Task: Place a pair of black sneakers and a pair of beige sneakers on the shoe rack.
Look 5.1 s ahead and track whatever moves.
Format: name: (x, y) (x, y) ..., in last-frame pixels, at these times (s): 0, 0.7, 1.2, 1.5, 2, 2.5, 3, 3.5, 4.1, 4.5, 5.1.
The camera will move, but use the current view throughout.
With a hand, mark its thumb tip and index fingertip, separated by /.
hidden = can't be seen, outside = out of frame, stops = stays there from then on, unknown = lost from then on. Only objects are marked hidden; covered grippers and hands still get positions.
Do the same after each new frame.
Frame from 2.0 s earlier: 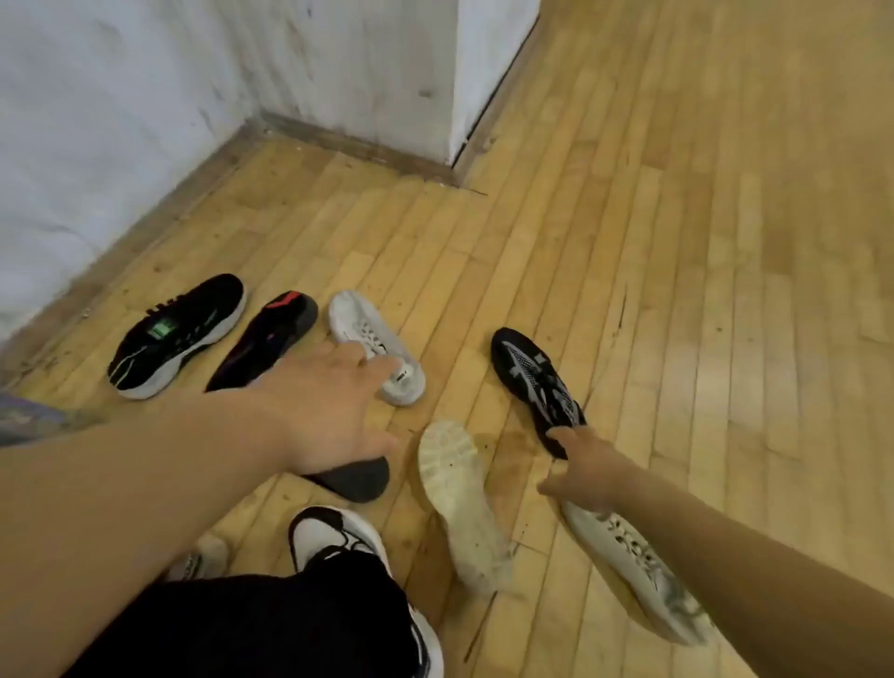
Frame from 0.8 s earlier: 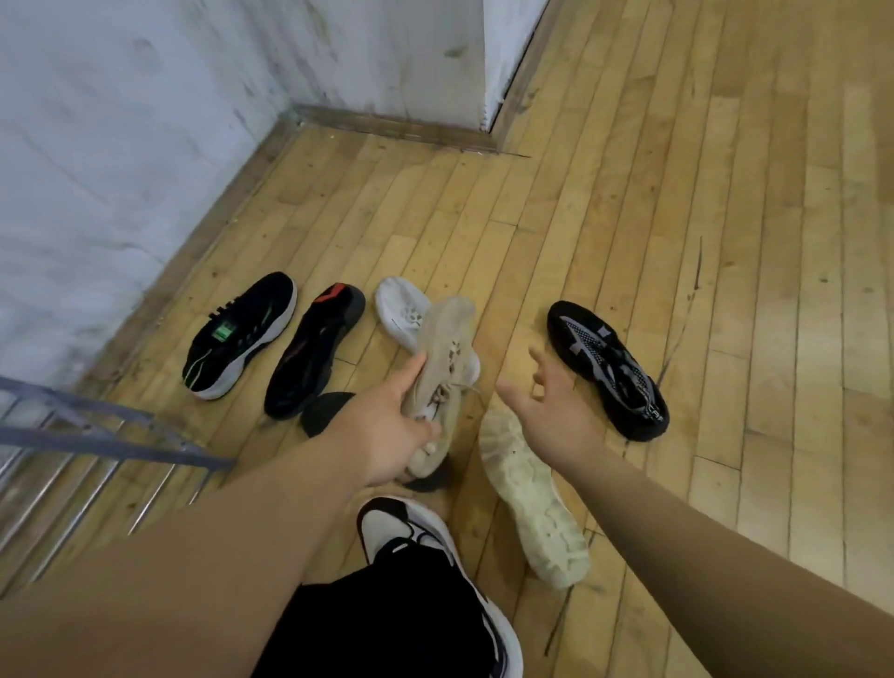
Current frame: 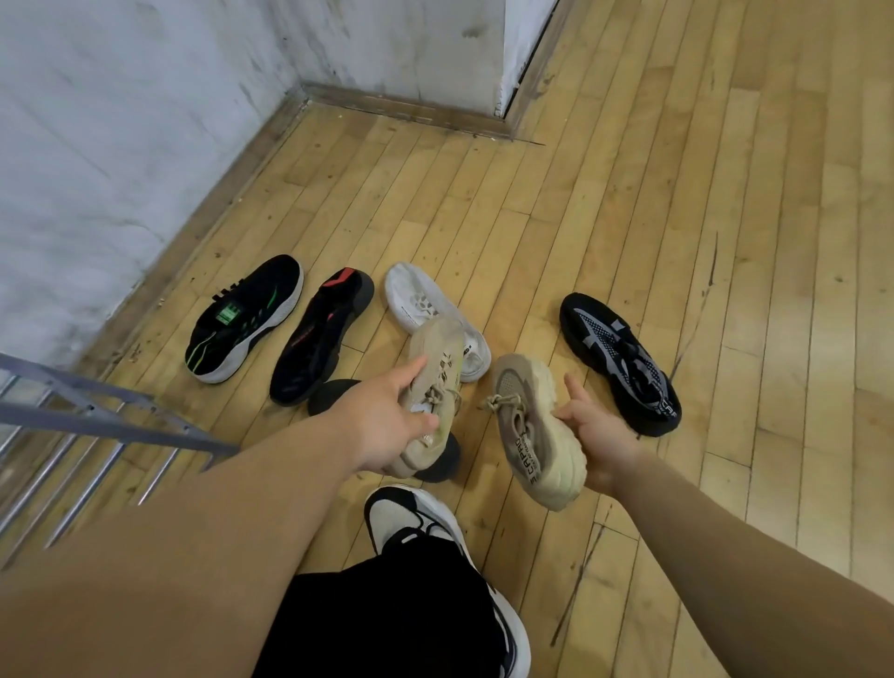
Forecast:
beige sneaker with lime accent: (432, 391) (426, 391) (411, 374) (344, 306) hidden hidden hidden hidden outside outside outside
beige-gray sneaker with lettered tongue: (538, 431) (547, 456) (547, 456) (547, 456) hidden hidden hidden hidden hidden hidden hidden
black sneaker with gray stripes: (620, 363) (620, 363) (607, 356) (502, 277) hidden hidden outside outside stops
left hand: (437, 414)/(421, 347) (431, 413)/(415, 348) (415, 390)/(395, 327) (346, 326)/(312, 244) unknown
right hand: (547, 419)/(561, 374) (568, 398)/(578, 354) (604, 415)/(627, 352) (494, 355)/(533, 275) unknown

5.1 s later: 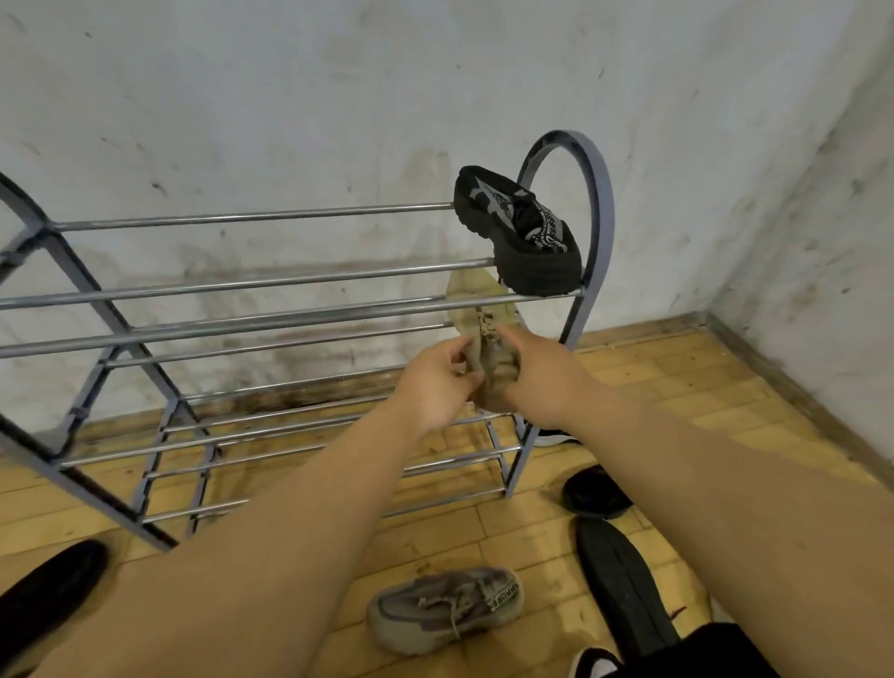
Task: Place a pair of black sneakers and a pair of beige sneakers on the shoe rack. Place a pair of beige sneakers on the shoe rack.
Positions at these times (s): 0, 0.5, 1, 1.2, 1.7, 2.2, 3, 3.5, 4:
beige-gray sneaker with lettered tongue: (446, 608) (446, 608) (446, 608) (446, 608) (452, 614) (388, 604) (241, 465) (146, 381) (156, 383)
left hand: (476, 376)/(479, 344) (501, 371)/(494, 340) (434, 530)/(418, 473) (413, 579)/(390, 534) (392, 628)/(379, 583) (280, 653)/(294, 590) (88, 546)/(53, 444) (121, 461)/(99, 392) (126, 464)/(125, 397)
right hand: (483, 390)/(484, 335) (534, 374)/(538, 365) (536, 558)/(527, 507) (494, 591)/(484, 531) (476, 607)/(491, 546) (448, 613)/(419, 568) (278, 519)/(257, 454) (136, 408)/(165, 362) (140, 412)/(171, 361)

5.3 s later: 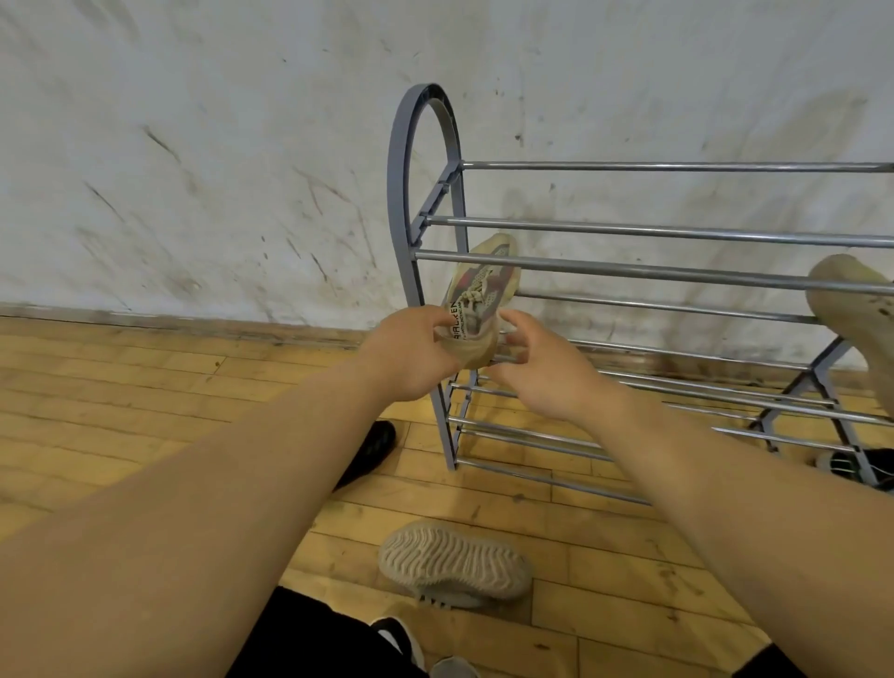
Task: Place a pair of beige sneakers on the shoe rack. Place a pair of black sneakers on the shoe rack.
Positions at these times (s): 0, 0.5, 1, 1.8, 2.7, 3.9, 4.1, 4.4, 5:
beige sneaker with lime accent: (455, 565) (455, 565) (450, 564) (736, 456) (792, 346) (810, 324) (808, 324) (798, 336) (798, 336)
left hand: (461, 362)/(456, 317) (398, 529)/(403, 472) (411, 572)/(406, 531) (601, 387)/(604, 356) (841, 388)/(762, 330) (851, 411)/(824, 337) (847, 411)/(821, 341) (881, 430)/(830, 342) outside
right hand: (483, 366)/(491, 310) (503, 555)/(490, 489) (504, 597)/(487, 533) outside outside outside outside outside outside

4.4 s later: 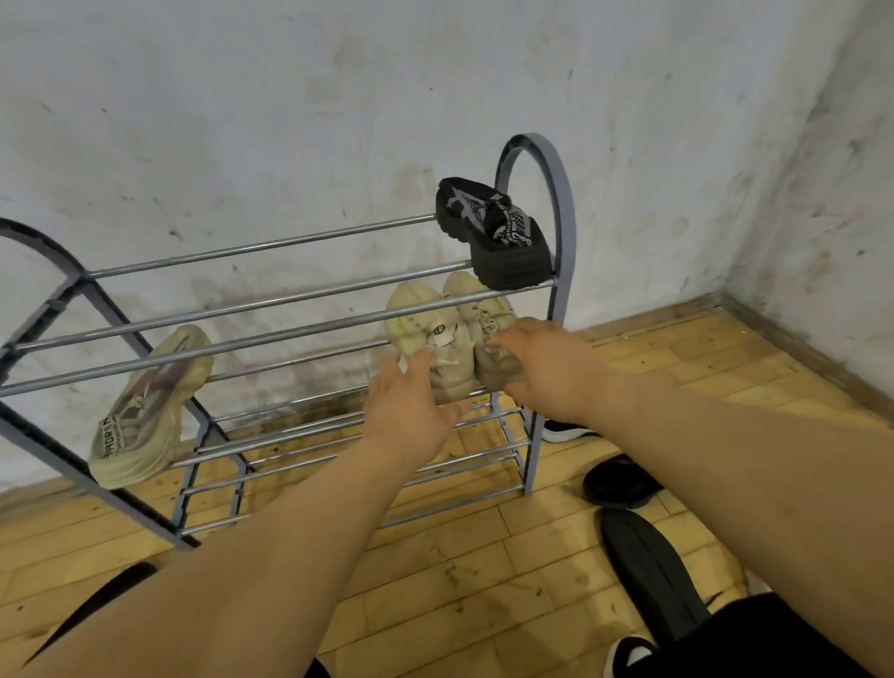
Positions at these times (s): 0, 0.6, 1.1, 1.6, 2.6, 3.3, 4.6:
black sneaker with small orange marks: (652, 573) (652, 573) (663, 572) (703, 493) (480, 305) (229, 560) (197, 537)
left hand: (466, 401)/(429, 348) (692, 538)/(679, 469) (633, 566)/(625, 510) (705, 511)/(671, 460) (483, 439)/(436, 316) outside/(168, 548) (150, 609)/(178, 527)
right hand: (512, 388)/(493, 348) (725, 617)/(743, 562) (683, 650)/(697, 580) (772, 489)/(755, 467) (553, 409)/(519, 269) (294, 581)/(278, 475) (202, 584)/(211, 512)

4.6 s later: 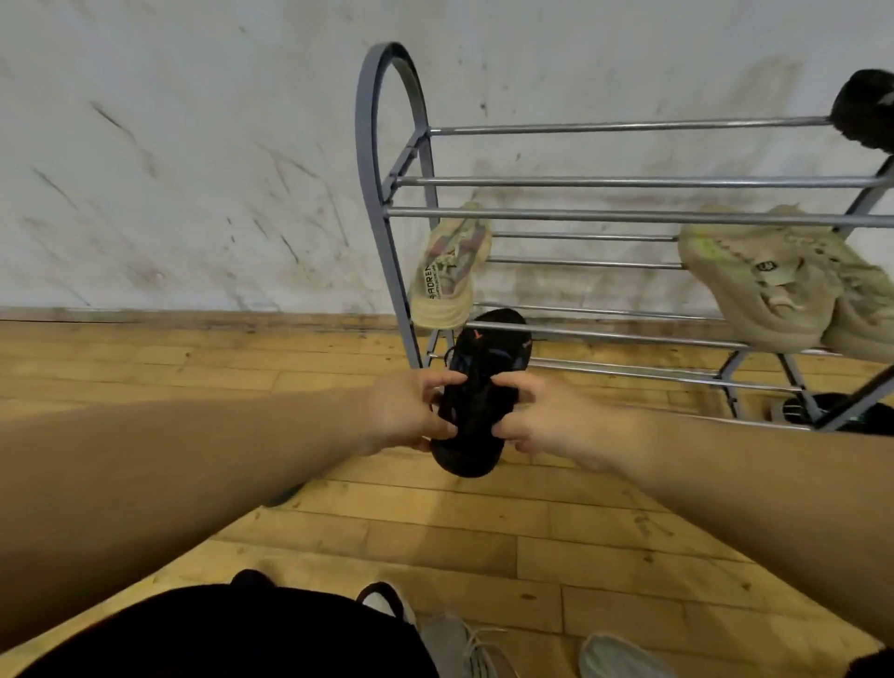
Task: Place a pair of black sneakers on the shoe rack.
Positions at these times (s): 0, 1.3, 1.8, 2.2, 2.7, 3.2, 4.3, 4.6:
black sneaker with small orange marks: (479, 393) (462, 347) stops
black sneaker with red tabs: (465, 610) (465, 610) (291, 406) (263, 410) hidden outside hidden hidden
left hand: (452, 435)/(467, 378) (395, 434)/(374, 408) (310, 484)/(276, 438) (331, 482)/(290, 456) (317, 377)/(211, 292) outside (691, 643)/(674, 504) (592, 570)/(586, 490)
right hand: (495, 433)/(492, 376) (442, 443)/(448, 412) (376, 476)/(376, 442) (370, 471)/(362, 433) (294, 295)/(260, 217) outside (710, 533)/(664, 421) (625, 504)/(588, 414)

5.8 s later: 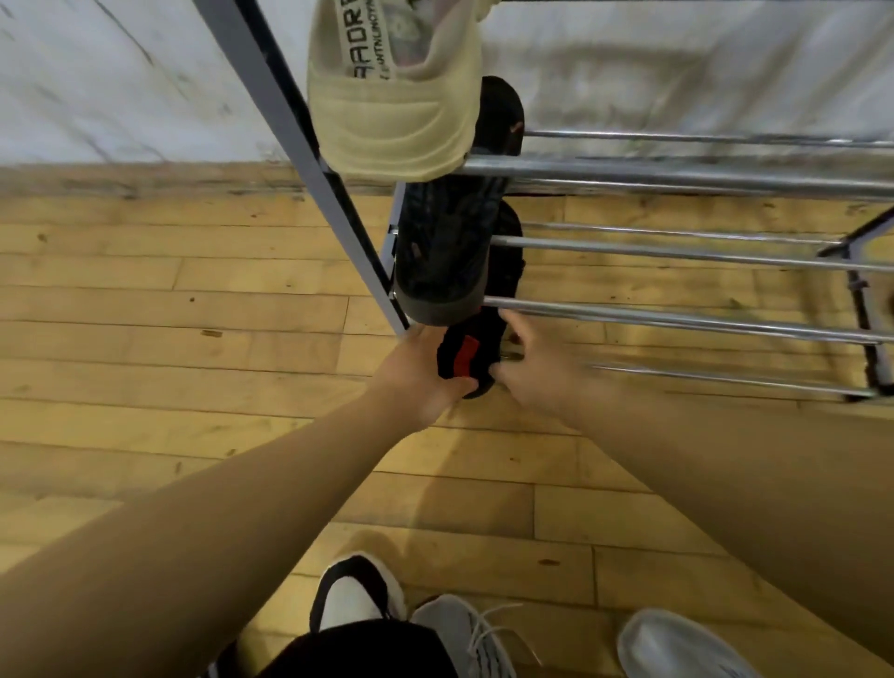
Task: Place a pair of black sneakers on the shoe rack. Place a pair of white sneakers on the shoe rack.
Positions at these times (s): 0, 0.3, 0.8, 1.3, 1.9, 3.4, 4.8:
black sneaker with red tabs: (476, 335) (472, 340) (452, 332) (454, 324) stops
white knit sneaker with green heel mark: (464, 636) (464, 636) (464, 636) (464, 636) (490, 665) hidden hidden
left hand: (479, 379)/(462, 323) (436, 391)/(420, 327) (432, 362)/(428, 313) (443, 602)/(448, 573) (447, 541)/(448, 538) unknown
right hand: (487, 364)/(501, 305) (467, 390)/(489, 306) (449, 356)/(454, 303) (480, 622)/(481, 588) (483, 544)/(471, 546) unknown

